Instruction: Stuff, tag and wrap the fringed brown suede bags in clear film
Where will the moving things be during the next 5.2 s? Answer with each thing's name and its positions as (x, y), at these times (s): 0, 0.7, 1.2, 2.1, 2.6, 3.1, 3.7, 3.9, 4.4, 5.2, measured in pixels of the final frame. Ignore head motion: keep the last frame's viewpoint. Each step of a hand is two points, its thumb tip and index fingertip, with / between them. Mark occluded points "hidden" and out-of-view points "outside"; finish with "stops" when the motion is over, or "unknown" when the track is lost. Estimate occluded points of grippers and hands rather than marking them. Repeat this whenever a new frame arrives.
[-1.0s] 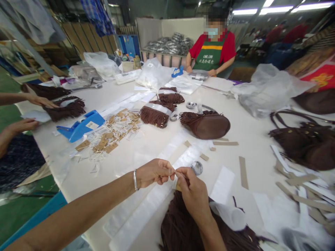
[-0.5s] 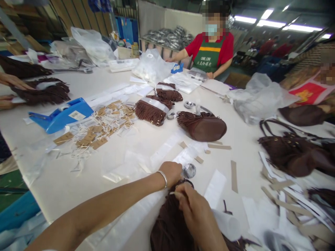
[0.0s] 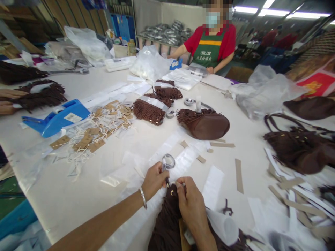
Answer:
fringed brown suede bag: (181, 229) (178, 225) (177, 225) (175, 221) (186, 227) (184, 210) (188, 207) (187, 208) stops
kraft hang tag with clear sleeve: (184, 234) (183, 230) (183, 229) (183, 228) (172, 209) (163, 196) (163, 202) stops
coiled film-wrapped strap: (168, 162) (167, 161) (168, 161) (170, 162) (168, 164) (158, 157) (156, 158) stops
left hand: (168, 173)/(166, 174) (169, 171)/(167, 173) (170, 170)/(167, 172) (169, 170)/(165, 168) (162, 186)/(170, 184) (163, 180)/(164, 178) (160, 183)/(165, 180) (160, 183)/(164, 180) (160, 183)/(165, 181) (161, 181)/(166, 180)
right hand: (180, 184)/(178, 185) (178, 185)/(174, 187) (178, 185)/(174, 188) (182, 208)/(176, 215) unknown

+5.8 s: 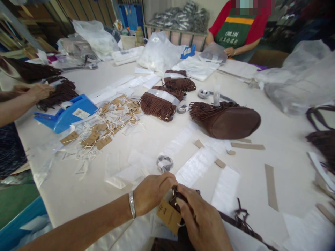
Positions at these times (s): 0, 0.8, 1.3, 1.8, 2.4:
fringed brown suede bag: (202, 234) (188, 245) (197, 231) (205, 219) (205, 219)
kraft hang tag with clear sleeve: (169, 216) (164, 216) (168, 209) (172, 202) (176, 195)
left hand: (171, 187)/(175, 185) (165, 188)/(168, 189) unknown
right hand: (183, 203)/(176, 189) (176, 192)/(175, 187) unknown

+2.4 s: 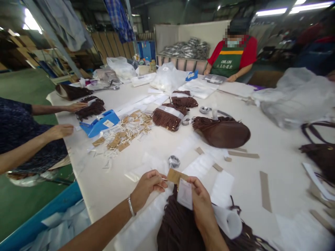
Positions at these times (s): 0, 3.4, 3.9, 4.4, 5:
kraft hang tag with clear sleeve: (179, 183) hidden hidden (184, 196) (178, 192)

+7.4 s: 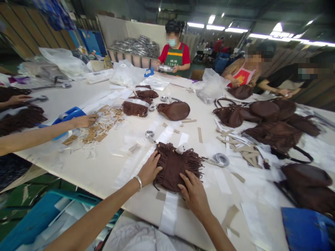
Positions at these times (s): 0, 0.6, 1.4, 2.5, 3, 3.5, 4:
fringed brown suede bag: (175, 169) (174, 169) (177, 170) (181, 165) (180, 162) (173, 156) hidden
left hand: (160, 168)/(161, 157) (172, 207)/(177, 203) (169, 197)/(176, 194) (177, 156)/(181, 153) (173, 156)/(177, 149) (168, 154)/(172, 150) unknown
right hand: (181, 187)/(181, 176) (188, 190)/(181, 176) (198, 194)/(187, 178) (176, 143)/(174, 144) (164, 143)/(160, 145) (182, 148)/(176, 143) (192, 132)/(188, 132)

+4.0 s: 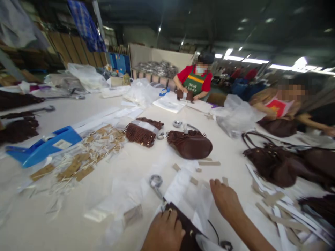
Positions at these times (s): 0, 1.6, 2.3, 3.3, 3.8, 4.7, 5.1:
coiled film-wrapped strap: (155, 182) (179, 213) hidden hidden hidden hidden hidden
right hand: (218, 193)/(209, 188) (189, 220)/(184, 213) (185, 230)/(187, 227) unknown

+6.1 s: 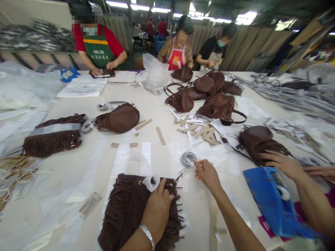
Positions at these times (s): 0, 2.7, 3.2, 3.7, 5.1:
fringed brown suede bag: (139, 213) hidden hidden (123, 199) (140, 213)

